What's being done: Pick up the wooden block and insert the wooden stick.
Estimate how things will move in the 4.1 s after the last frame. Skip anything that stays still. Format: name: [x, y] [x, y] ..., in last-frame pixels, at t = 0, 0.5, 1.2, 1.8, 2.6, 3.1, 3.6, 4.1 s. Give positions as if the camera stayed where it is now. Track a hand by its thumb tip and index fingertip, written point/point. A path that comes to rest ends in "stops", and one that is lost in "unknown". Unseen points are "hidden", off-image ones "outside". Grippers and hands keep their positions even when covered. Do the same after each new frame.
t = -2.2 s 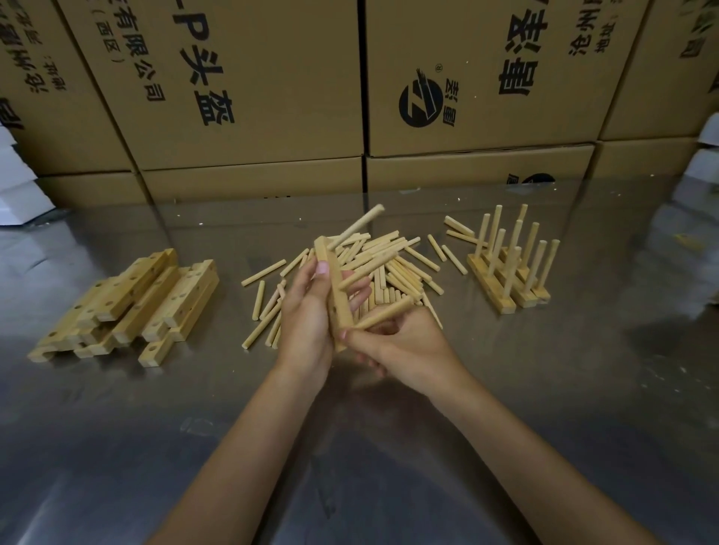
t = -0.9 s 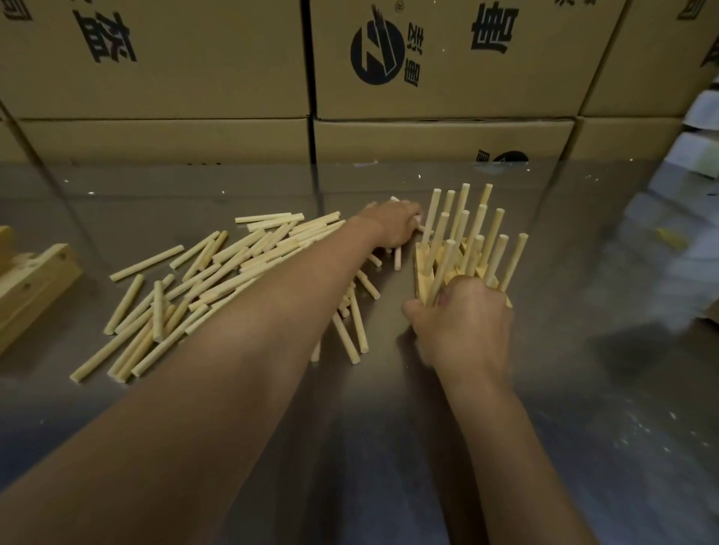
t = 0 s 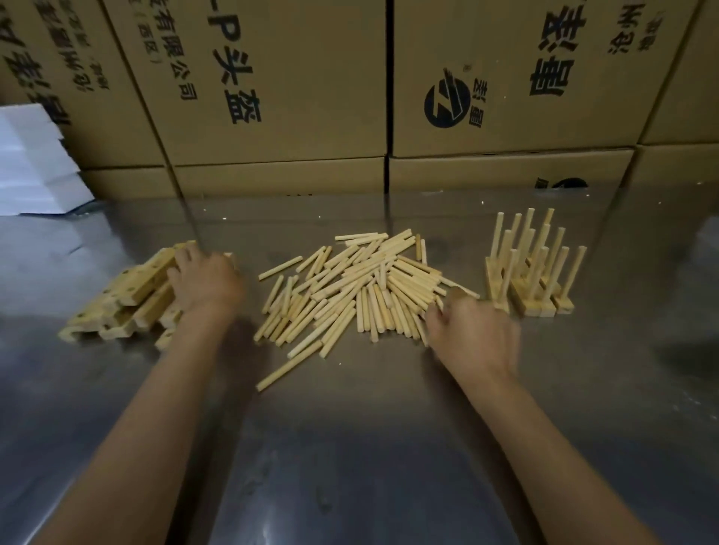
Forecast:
wooden block with holes: [202, 281] [243, 258] [298, 296] [333, 312] [332, 320] [327, 315] [290, 302] [307, 305]
wooden stick: hidden [399, 320] [365, 272] [389, 285] [389, 296] [381, 292] [327, 250] [356, 257]
wooden stick: hidden hidden [356, 341] [356, 341] [356, 341] [356, 341] [358, 332] [332, 301]
left hand: [235, 267]/[210, 259] [250, 260]/[235, 253] [288, 268]/[313, 272] [346, 274]/[362, 264] [348, 282]/[365, 271] [342, 276]/[361, 266] [291, 265]/[320, 281] [315, 265]/[333, 277]
right hand: [435, 299]/[447, 315] [389, 314]/[388, 313] [349, 286]/[360, 283] [379, 286]/[370, 275] [381, 289]/[369, 293] [374, 278]/[367, 280] [364, 333]/[374, 341] [349, 313]/[336, 305]

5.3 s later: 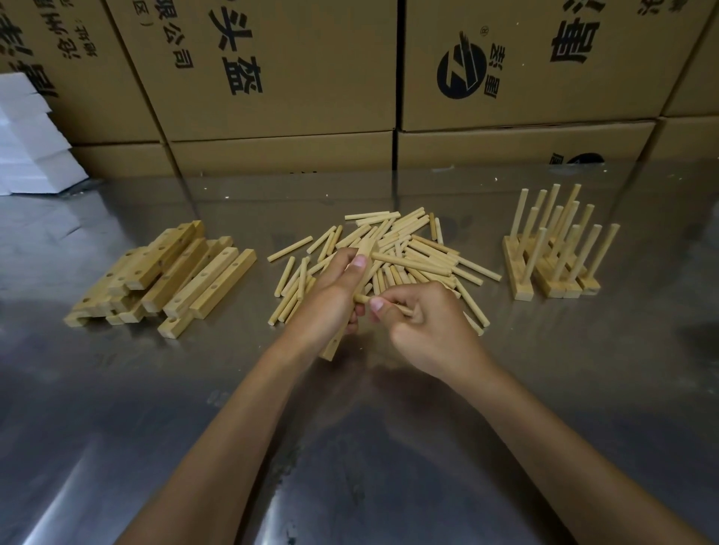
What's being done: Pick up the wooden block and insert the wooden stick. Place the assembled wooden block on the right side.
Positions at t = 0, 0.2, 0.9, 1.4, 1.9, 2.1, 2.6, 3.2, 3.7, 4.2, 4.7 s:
wooden block with holes: [349, 297] [349, 296] [308, 290] [303, 289] [305, 288] [309, 287] [312, 286] [334, 259] [495, 259] [510, 259] [508, 257]
wooden stick: [411, 264] [411, 263] [347, 239] [342, 235] [345, 232] [352, 233] [354, 230] [331, 185] [495, 205] [511, 206] [510, 207]
wooden stick: [388, 306] [388, 305] [350, 273] [346, 270] [348, 269] [355, 271] [357, 270] [361, 218] [502, 220] [520, 223] [519, 224]
wooden stick: hidden hidden hidden [404, 308] [336, 317] [341, 317] [350, 319] [394, 256] [513, 240] [531, 243] [530, 242]
left hand: [361, 250]/[376, 255] [359, 250]/[373, 253] [303, 249]/[324, 256] [298, 249]/[319, 255] [305, 247]/[329, 261] [307, 246]/[329, 253] [307, 246]/[325, 247] [314, 232]/[329, 232] [339, 245]/[339, 235] [335, 248]/[339, 241] [255, 284]/[236, 265]
right hand: [370, 297]/[365, 323] [370, 298]/[363, 320] [392, 305]/[411, 312] [412, 295]/[425, 312] [355, 317]/[336, 310] [353, 318]/[338, 315] [357, 314]/[347, 325] [355, 299]/[363, 316] [495, 270]/[502, 293] [510, 274]/[523, 299] [493, 275]/[511, 292]

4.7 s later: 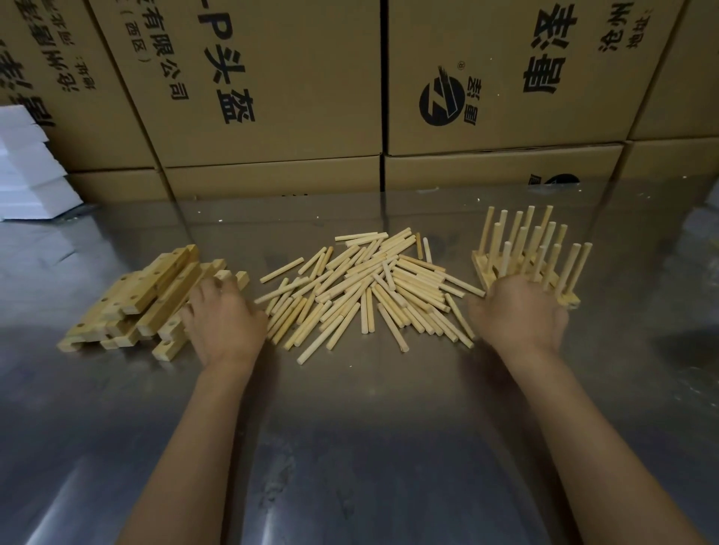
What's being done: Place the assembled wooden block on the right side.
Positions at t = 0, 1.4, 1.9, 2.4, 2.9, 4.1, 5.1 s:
wooden block with holes: [225, 298] [273, 308] [331, 332] [330, 329] [331, 329] [294, 317] [330, 326]
wooden stick: hidden [318, 378] [400, 278] [387, 288] [387, 294] [327, 256] [375, 273]
left hand: [248, 305]/[229, 288] [273, 262]/[293, 283] [354, 275]/[376, 288] [349, 273]/[372, 265] [350, 274]/[369, 263] [290, 269]/[310, 275] [335, 274]/[347, 272]
right hand: [474, 292]/[492, 308] [325, 372]/[310, 367] [387, 287]/[399, 276] [382, 290]/[372, 277] [379, 289]/[383, 303] [373, 323]/[381, 324] [357, 326]/[344, 311]

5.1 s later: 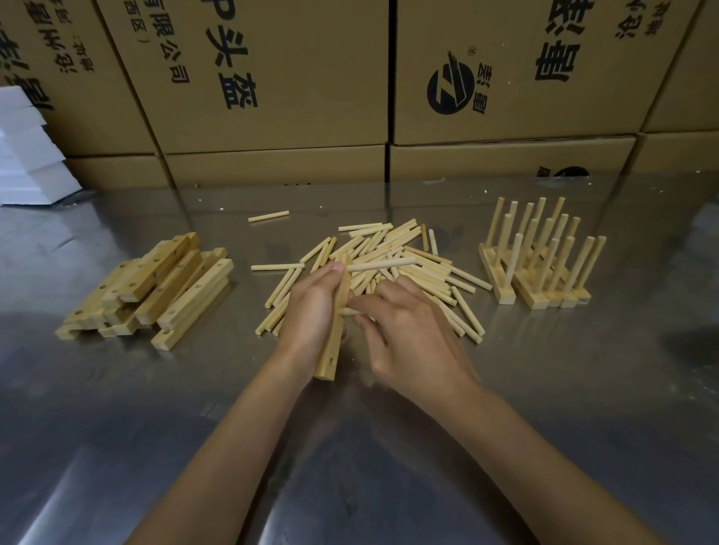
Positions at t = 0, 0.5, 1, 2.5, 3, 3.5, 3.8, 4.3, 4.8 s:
wooden block with holes: [334, 318] [343, 314] [345, 319] [306, 298] [312, 302] [317, 300] [305, 291] [357, 260] [489, 267]
wooden stick: [381, 264] [394, 267] [397, 274] [339, 238] [350, 246] [358, 246] [336, 230] [358, 200] [488, 218]
wooden stick: [365, 314] [378, 315] [381, 319] [342, 266] [352, 280] [360, 285] [345, 268] [385, 228] [500, 237]
wooden stick: hidden hidden hidden [360, 317] [341, 331] [352, 337] [357, 314] [416, 261] [510, 258]
left hand: [339, 264]/[351, 262] [347, 259]/[370, 256] [354, 264]/[380, 265] [310, 258]/[329, 264] [311, 259]/[325, 253] [314, 257]/[326, 242] [295, 248]/[303, 234] [333, 253]/[327, 235] [473, 284]/[468, 269]
right hand: [361, 318]/[349, 302] [359, 311]/[359, 317] [358, 318]/[357, 320] [375, 319]/[348, 317] [342, 336]/[330, 330] [343, 334]/[334, 341] [345, 307]/[367, 289] [379, 297]/[389, 306] [485, 287]/[502, 302]

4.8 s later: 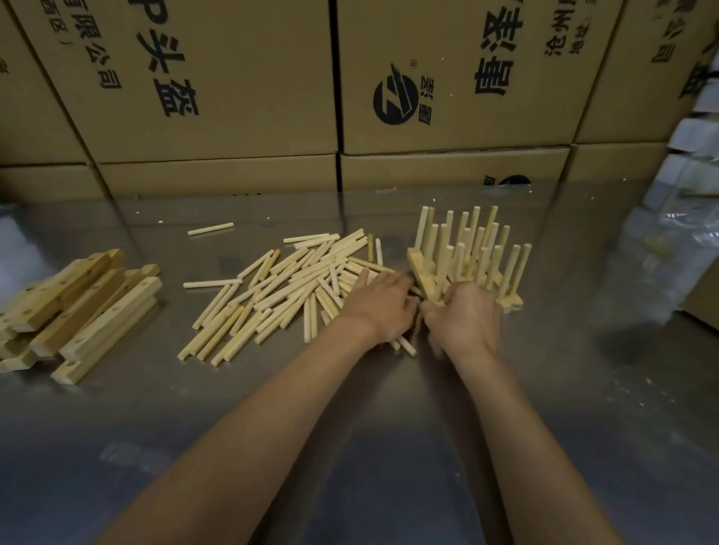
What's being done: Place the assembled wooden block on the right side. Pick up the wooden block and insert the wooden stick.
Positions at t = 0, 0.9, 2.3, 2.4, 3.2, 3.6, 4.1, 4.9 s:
wooden block with holes: [425, 278] [414, 287] stops
wooden block with holes: [111, 318] [115, 315] [267, 326] [268, 328] [270, 330] [229, 312] [238, 315] [259, 324]
wooden stick: [444, 267] [429, 274] stops
wooden stick: hidden hidden [331, 295] [330, 295] [332, 300] [282, 261] [285, 257] [328, 273]
wooden stick: hidden hidden hidden hidden hidden [350, 358] [323, 308] [303, 320]
left hand: [413, 295]/[409, 279] [156, 315]/[135, 300] [298, 279]/[308, 248] [299, 281]/[309, 249] [301, 289]/[312, 255] [238, 268]/[244, 253] [241, 273]/[252, 260] [273, 275]/[283, 249]
right hand: [423, 298]/[440, 311] [376, 301]/[402, 331] [325, 295]/[315, 300] [329, 298]/[319, 299] [321, 299]/[309, 306] [342, 353]/[368, 362] [315, 316]/[324, 322] [298, 319]/[286, 327]

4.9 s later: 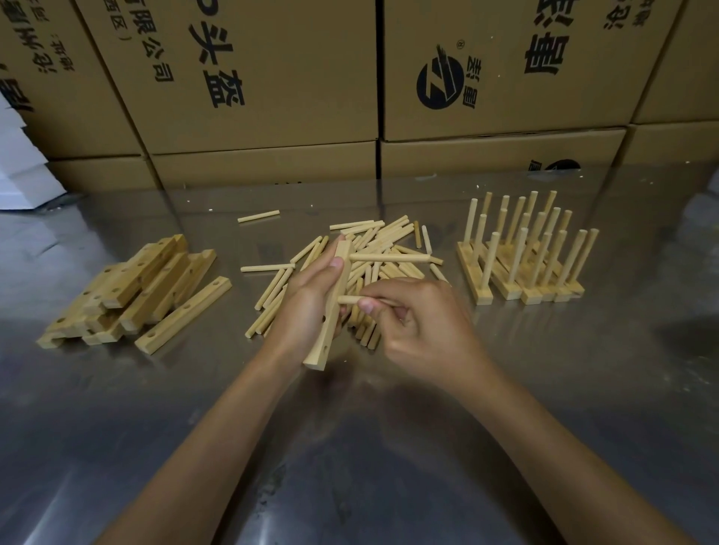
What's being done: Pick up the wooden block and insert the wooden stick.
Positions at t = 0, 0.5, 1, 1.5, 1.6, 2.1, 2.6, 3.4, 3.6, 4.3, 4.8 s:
wooden block with holes: [329, 305] [298, 295] [299, 295] [299, 296] [304, 297] [307, 295] [307, 298] [313, 295] [310, 296] [307, 295] [306, 279]
wooden stick: [390, 257] [336, 246] [335, 244] [338, 240] [345, 242] [341, 234] [362, 254] [362, 245] [357, 244] [348, 239] [313, 222]
wooden stick: [371, 301] [340, 280] [341, 273] [342, 271] [348, 276] [346, 270] [355, 291] [361, 285] [354, 282] [350, 276] [335, 245]
wooden stick: hidden [402, 334] [376, 335] [346, 315] [348, 318] [350, 316] [332, 339] [350, 336] [339, 333] [346, 324] [361, 273]
left hand: [337, 258]/[345, 233] [291, 253]/[286, 234] [291, 256]/[292, 242] [297, 259]/[314, 249] [300, 259]/[314, 247] [297, 254]/[308, 237] [313, 255]/[328, 240] [313, 251]/[319, 228] [308, 253]/[317, 232] [301, 253]/[306, 234] [291, 249]/[287, 242]
right hand: [366, 300]/[354, 308] [410, 301]/[419, 314] [370, 335]/[379, 334] [353, 314]/[334, 315] [353, 317]/[334, 316] [345, 312]/[341, 326] [339, 347]/[343, 353] [322, 335]/[329, 339] [330, 339]/[329, 336] [324, 320]/[334, 308] [396, 291]/[408, 289]

